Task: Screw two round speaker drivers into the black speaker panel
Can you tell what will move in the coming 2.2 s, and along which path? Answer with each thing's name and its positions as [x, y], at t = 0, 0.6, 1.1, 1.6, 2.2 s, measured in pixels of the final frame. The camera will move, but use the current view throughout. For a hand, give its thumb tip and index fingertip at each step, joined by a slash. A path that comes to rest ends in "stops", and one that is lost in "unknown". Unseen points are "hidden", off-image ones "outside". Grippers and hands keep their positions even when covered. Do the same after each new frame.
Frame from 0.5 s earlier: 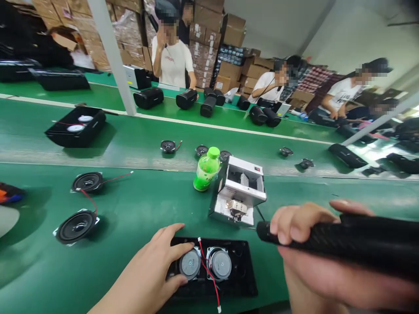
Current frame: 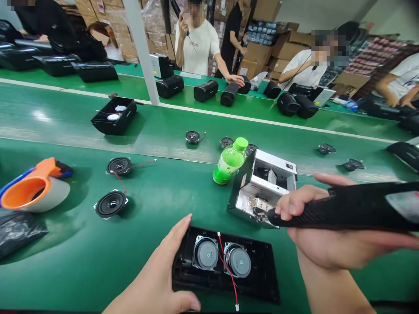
black electric screwdriver: [350, 208] [233, 240] [221, 227] [225, 223] [216, 232]
left hand: [199, 293]/[186, 220] [210, 306]/[194, 220] [210, 302]/[197, 218] [210, 301]/[197, 218] [211, 306]/[195, 219]
right hand: outside/[310, 176] [264, 262]/[228, 211] [249, 241]/[213, 200] [266, 241]/[216, 197] [236, 261]/[196, 217]

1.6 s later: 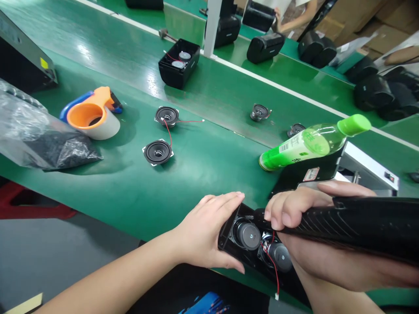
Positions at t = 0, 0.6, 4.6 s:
black electric screwdriver: [347, 222] [379, 237] outside
left hand: [249, 277]/[246, 196] [247, 279]/[245, 195] [230, 276]/[230, 201]

